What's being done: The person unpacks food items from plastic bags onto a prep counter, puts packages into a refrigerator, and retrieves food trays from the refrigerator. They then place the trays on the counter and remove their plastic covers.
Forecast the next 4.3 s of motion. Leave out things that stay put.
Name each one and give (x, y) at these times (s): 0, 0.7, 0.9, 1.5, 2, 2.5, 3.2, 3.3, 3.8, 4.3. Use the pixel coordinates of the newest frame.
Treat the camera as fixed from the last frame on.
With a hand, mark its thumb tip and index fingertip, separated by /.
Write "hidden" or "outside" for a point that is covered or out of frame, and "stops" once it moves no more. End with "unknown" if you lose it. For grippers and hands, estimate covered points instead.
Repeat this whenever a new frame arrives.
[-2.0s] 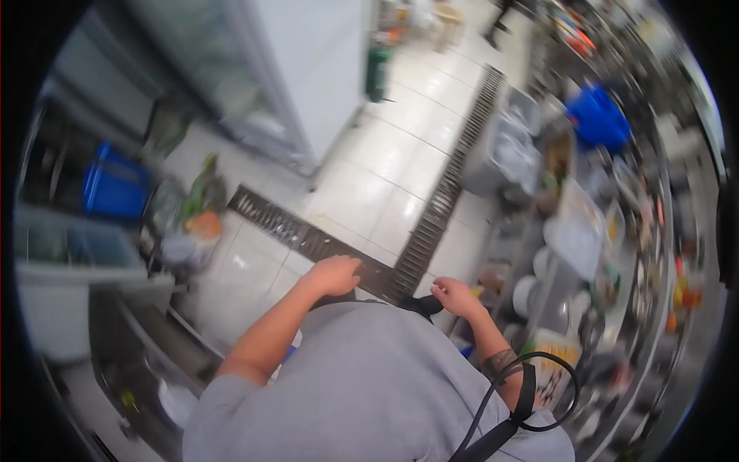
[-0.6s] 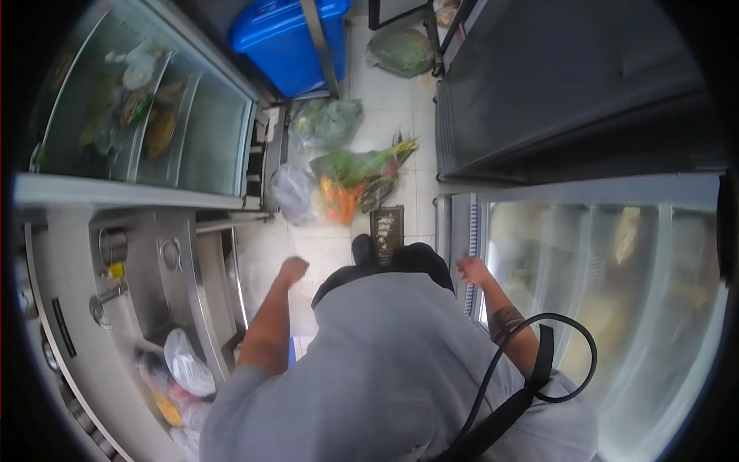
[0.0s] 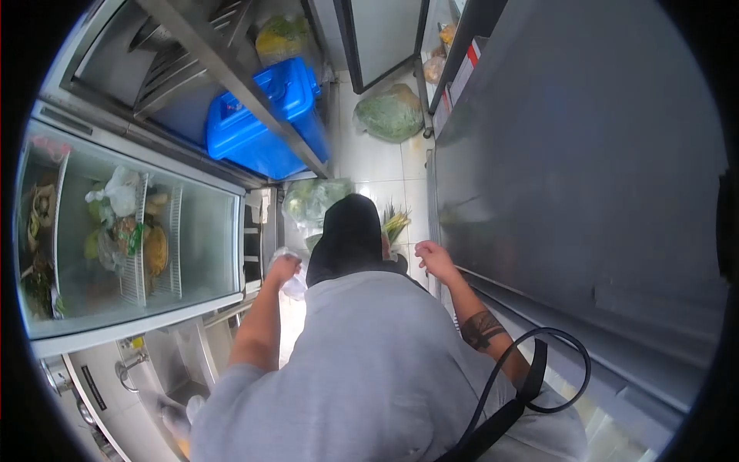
left hand: (299, 260)/(299, 265) (376, 72)/(371, 76) (384, 21)/(379, 20) (369, 15)/(367, 17) (436, 6)/(436, 10) (477, 2)/(481, 6) (488, 6)/(489, 13) (488, 7)/(488, 14) (488, 6)/(488, 11) (486, 0)/(487, 6)
right hand: (418, 249)/(416, 250) (422, 150)/(429, 155) (420, 105)/(423, 109) (428, 74)/(429, 79) (445, 2)/(445, 6) outside outside stops

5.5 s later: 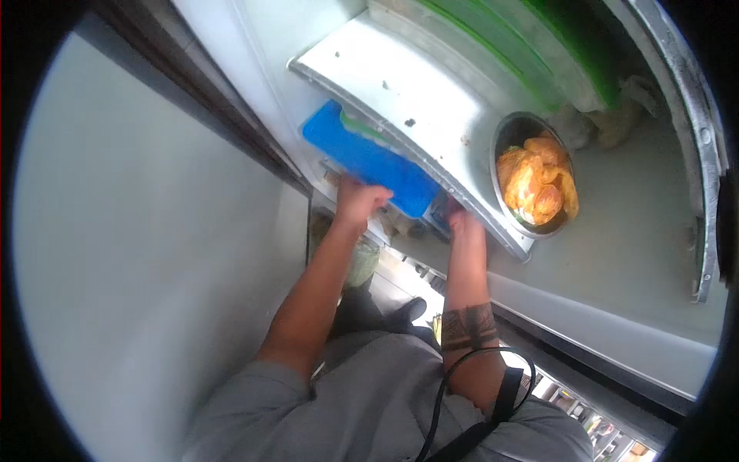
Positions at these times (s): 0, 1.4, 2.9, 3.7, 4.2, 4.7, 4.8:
refrigerator door: (139, 254) (139, 254) (139, 254) (139, 254) (139, 254) (275, 232) (318, 278)
blue plastic lid: (369, 159) (361, 278) (431, 331) (434, 334) (439, 333) (461, 361) (468, 374)
clear tray of sushi rolls: (367, 173) (357, 324) (425, 345) (425, 349) (428, 344) (454, 367) (459, 378)
green-lidded container with white sticker: (560, 40) (560, 40) (441, 189) (369, 216) hidden hidden hidden
left hand: (390, 190)/(376, 174) (291, 235)/(254, 198) (340, 322)/(312, 237) (329, 283)/(329, 255) (390, 84)/(411, 79) (347, 207)/(344, 195) (370, 263)/(368, 262)
right hand: (476, 172)/(468, 165) (423, 330)/(400, 313) (460, 351)/(452, 344) (460, 352)/(454, 345) (456, 360)/(448, 346) (464, 381)/(458, 373) (466, 393)/(461, 385)

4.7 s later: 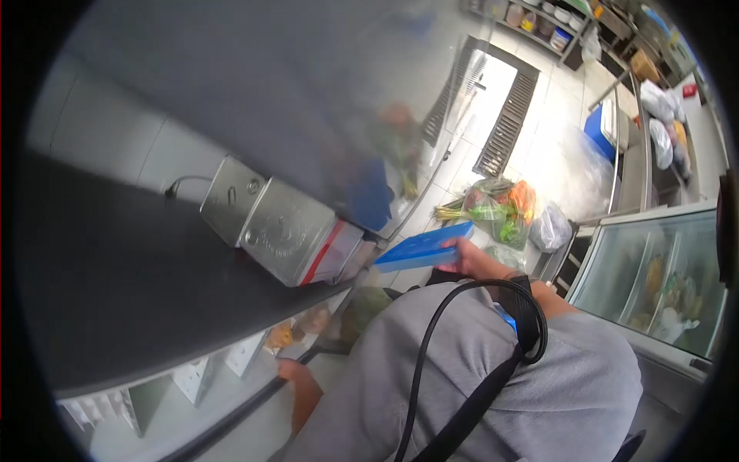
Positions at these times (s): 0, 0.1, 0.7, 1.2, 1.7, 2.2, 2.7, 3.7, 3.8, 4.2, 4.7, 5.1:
blue plastic lid: (425, 244) (451, 225) (543, 158) (571, 92) (582, 62) (571, 31) outside outside stops
clear tray of sushi rolls: (425, 260) (446, 246) (525, 180) (560, 104) (576, 72) (567, 40) outside outside stops
left hand: (286, 357)/(279, 358) (325, 342)/(327, 341) (470, 178)/(463, 181) (545, 67)/(545, 77) (566, 44)/(566, 49) (558, 18)/(556, 22) outside outside outside outside outside outside
right hand: (443, 246)/(439, 248) (467, 232)/(463, 233) (557, 177)/(550, 180) (595, 128)/(585, 125) (598, 86)/(593, 88) (589, 46)/(585, 51) outside/(568, 7) outside stops

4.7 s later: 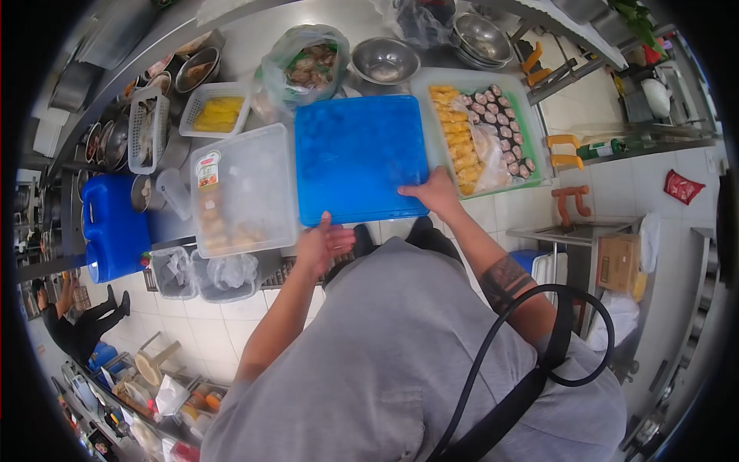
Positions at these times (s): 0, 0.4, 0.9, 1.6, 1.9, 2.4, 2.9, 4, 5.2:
blue plastic lid: (360, 158) (358, 160) (357, 160) (364, 158) (363, 153) (363, 150) (365, 153) (365, 138) (391, 88)
left hand: (323, 211)/(340, 226) (361, 227)/(356, 181) (364, 225)/(361, 180) (370, 226)/(366, 181) (371, 222)/(368, 181) (373, 222)/(371, 179) (374, 219)/(372, 176) (368, 208)/(357, 161) (309, 252)/(288, 247)
right hand: (402, 190)/(429, 179) (394, 181)/(423, 166) (395, 160)/(408, 160) (387, 157)/(419, 145) (386, 141)/(428, 132) (385, 141)/(419, 124) (382, 118)/(404, 92) (425, 124)/(422, 112) (408, 13)/(400, 16)

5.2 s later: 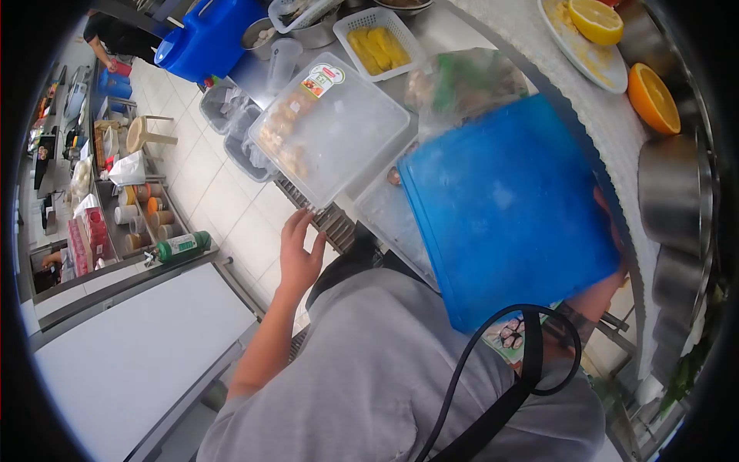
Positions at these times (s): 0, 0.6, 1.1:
blue plastic lid: (508, 210) (533, 69) (534, 85)
left hand: (321, 235)/(312, 215) (308, 266)/(294, 249) (286, 179)/(272, 165)
right hand: (588, 184)/(581, 173) (503, 109)/(505, 108) (516, 119)/(519, 118)

